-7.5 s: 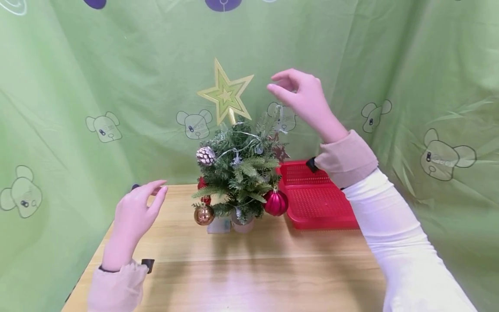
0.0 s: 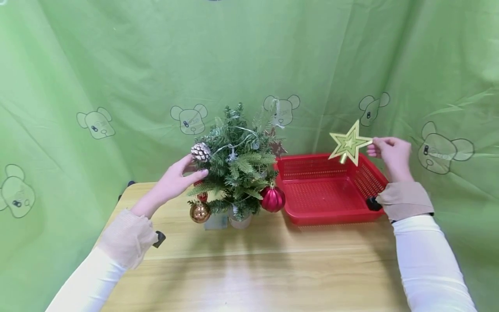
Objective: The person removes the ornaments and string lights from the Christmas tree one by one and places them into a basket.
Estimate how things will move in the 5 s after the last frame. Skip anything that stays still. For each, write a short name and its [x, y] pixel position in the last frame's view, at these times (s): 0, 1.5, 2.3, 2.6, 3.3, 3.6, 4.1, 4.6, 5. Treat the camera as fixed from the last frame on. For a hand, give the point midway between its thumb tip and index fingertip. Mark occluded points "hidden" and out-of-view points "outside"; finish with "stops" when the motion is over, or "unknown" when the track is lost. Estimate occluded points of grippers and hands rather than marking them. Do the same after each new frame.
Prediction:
gold star tree topper: [350, 143] hidden [339, 199] stops

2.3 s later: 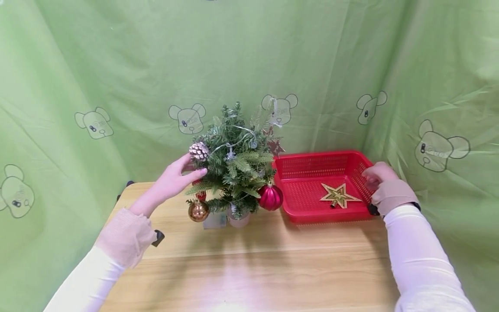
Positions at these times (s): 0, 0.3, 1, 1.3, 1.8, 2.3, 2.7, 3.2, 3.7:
silver snowflake star ornament: [274, 144] [274, 144] [274, 144] [274, 144] [274, 144] [274, 144] [274, 144] [278, 143] [278, 132]

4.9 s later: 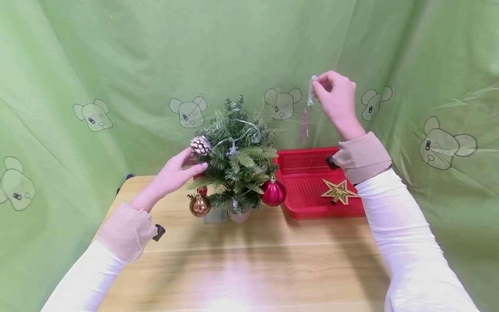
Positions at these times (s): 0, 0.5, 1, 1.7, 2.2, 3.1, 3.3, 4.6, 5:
silver snowflake star ornament: hidden [321, 139] [333, 159] [326, 170] [317, 172] [309, 176] stops

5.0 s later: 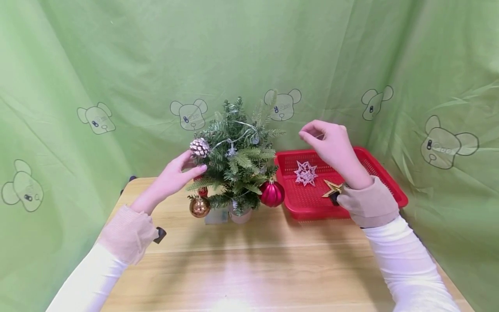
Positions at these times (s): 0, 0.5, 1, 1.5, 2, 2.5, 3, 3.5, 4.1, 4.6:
red ribbed ball ornament: [271, 193] [271, 193] [272, 193] [274, 188] [276, 175] [274, 168] [289, 165] [302, 164] [316, 166] [315, 169]
right hand: [311, 134] [294, 159] [284, 170] [286, 162] [289, 150] [294, 140] [306, 132] [318, 128] [331, 136] [330, 146]

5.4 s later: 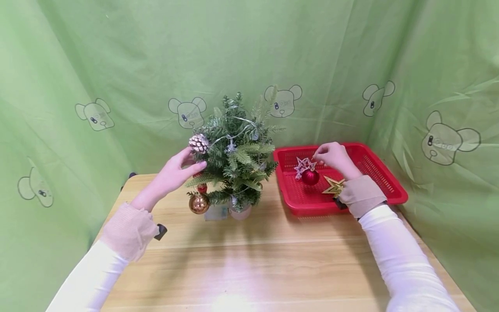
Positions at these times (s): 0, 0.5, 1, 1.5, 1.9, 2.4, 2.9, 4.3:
right hand: [326, 157] [323, 161] [322, 163] [322, 159] [322, 151] [317, 148] [301, 156] [285, 156]

